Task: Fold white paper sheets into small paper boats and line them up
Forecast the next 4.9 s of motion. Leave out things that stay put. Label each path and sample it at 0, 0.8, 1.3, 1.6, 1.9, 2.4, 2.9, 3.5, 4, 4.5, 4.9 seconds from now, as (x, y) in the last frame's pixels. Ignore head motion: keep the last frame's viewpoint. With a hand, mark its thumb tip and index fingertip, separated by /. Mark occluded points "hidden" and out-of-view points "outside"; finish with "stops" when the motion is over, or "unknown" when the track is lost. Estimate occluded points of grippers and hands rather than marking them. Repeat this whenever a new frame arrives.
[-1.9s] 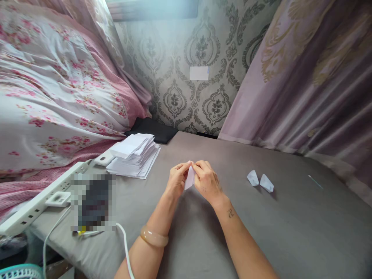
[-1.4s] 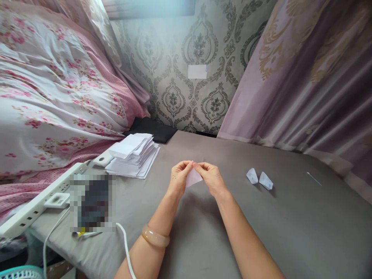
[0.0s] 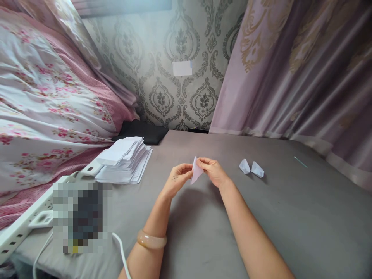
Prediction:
folded white paper: (196, 170) (185, 162) (184, 165) (184, 166) (189, 167) (192, 169) (191, 178) stops
left hand: (198, 171)/(197, 169) (185, 166)/(185, 159) (185, 168)/(188, 161) (183, 164)/(187, 162) (186, 162)/(188, 160) (189, 166)/(189, 169) (188, 176)/(188, 177) (187, 183)/(190, 181) (186, 177)/(188, 180) (186, 175)/(187, 178) (186, 175)/(185, 177)
right hand: (197, 162)/(195, 163) (190, 165)/(186, 156) (192, 166)/(183, 156) (193, 169)/(182, 158) (193, 158)/(189, 158) (193, 161)/(191, 166) (196, 175)/(196, 177) (200, 184)/(190, 179) (197, 179)/(194, 180) (198, 176)/(196, 179) (198, 176)/(198, 179)

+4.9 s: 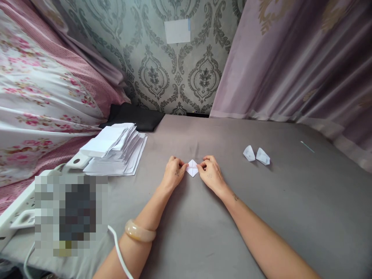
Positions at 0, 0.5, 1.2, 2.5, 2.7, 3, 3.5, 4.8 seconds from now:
left hand: (185, 165)/(185, 167) (186, 173)/(194, 173) (186, 166)/(187, 166) (193, 169)/(191, 162) (195, 170)/(193, 168) (193, 169)/(194, 169) (194, 175)/(193, 175) (188, 171)/(188, 171)
right hand: (199, 165)/(199, 168) (198, 170)/(189, 165) (197, 167)/(196, 169) (196, 173)/(196, 167) (196, 175)/(195, 169) (199, 168)/(198, 167) (201, 175)/(197, 175) (201, 168)/(203, 171)

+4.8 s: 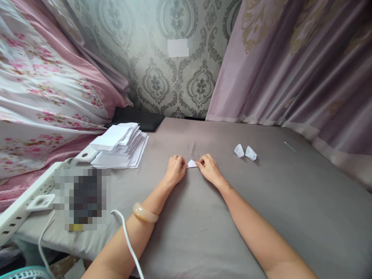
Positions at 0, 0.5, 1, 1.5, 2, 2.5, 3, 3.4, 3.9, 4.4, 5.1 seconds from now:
folded white paper: (192, 164) (192, 164) (192, 163) (193, 164) (194, 170) (189, 156) (192, 157) (194, 162) (195, 170) (193, 164) (192, 166)
left hand: (186, 164)/(186, 164) (189, 174)/(192, 173) (189, 167)/(192, 169) (193, 166)/(193, 168) (195, 165)/(194, 166) (189, 159)/(189, 158) (191, 160)/(191, 159) (190, 156)/(194, 161) (194, 167)/(190, 173) (195, 164)/(190, 160) (192, 162)/(192, 162)
right hand: (197, 162)/(199, 164) (198, 171)/(191, 169) (195, 163)/(194, 161) (194, 164)/(194, 163) (196, 162)/(195, 163) (195, 160)/(190, 156) (193, 160)/(193, 159) (198, 160)/(195, 163) (200, 168)/(197, 172) (194, 162)/(195, 162) (193, 162)/(192, 162)

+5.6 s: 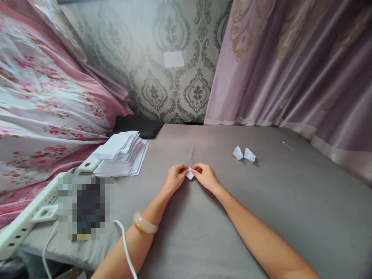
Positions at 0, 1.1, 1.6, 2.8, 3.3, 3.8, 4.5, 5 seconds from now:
left hand: (188, 171)/(190, 170) (190, 174)/(191, 178) (189, 175)/(190, 177) (191, 168)/(188, 169) (191, 178)/(194, 170) (191, 175)/(193, 175) (189, 171)/(191, 174) (188, 170)/(187, 172)
right hand: (193, 170)/(192, 170) (194, 175)/(190, 178) (194, 175)/(192, 178) (193, 168)/(193, 164) (197, 168)/(195, 169) (196, 169)/(191, 170) (194, 173)/(193, 177) (195, 171)/(195, 175)

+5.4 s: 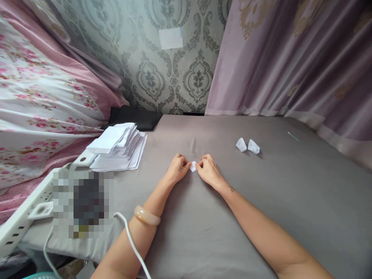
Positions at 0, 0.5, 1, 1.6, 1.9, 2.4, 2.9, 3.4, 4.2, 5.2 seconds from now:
left hand: (191, 163)/(189, 166) (190, 164)/(188, 164) (193, 164)/(193, 163) (193, 159)/(190, 166) (191, 157)/(191, 162) (192, 159)/(190, 165) (193, 161)/(192, 163) (191, 166)/(191, 170) (189, 166)/(188, 169) (187, 154)/(191, 166)
right hand: (196, 164)/(198, 169) (196, 164)/(199, 163) (196, 164)/(195, 162) (192, 161)/(194, 168) (194, 156)/(196, 164) (191, 159)/(189, 158) (194, 159)/(194, 157) (195, 167)/(193, 168) (195, 165)/(198, 169) (195, 163)/(196, 162)

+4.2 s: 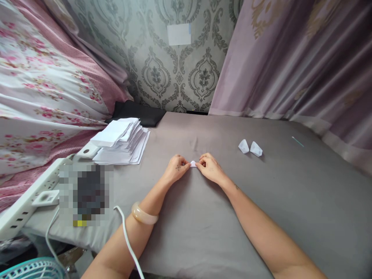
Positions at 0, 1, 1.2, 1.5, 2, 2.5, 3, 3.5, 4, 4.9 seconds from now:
left hand: (190, 164)/(189, 167) (189, 152)/(192, 165) (197, 159)/(191, 168) (194, 155)/(187, 164) (194, 157)/(192, 165) (197, 159)/(193, 163) (192, 166)/(191, 165) (189, 165)/(191, 165) (191, 165)/(192, 166) (188, 166)/(188, 166)
right hand: (196, 164)/(199, 167) (197, 161)/(198, 161) (196, 161)/(197, 161) (196, 155)/(195, 166) (195, 158)/(194, 163) (196, 157)/(197, 162) (195, 166)/(192, 166) (199, 163)/(195, 161) (194, 166)/(191, 164) (199, 165)/(198, 167)

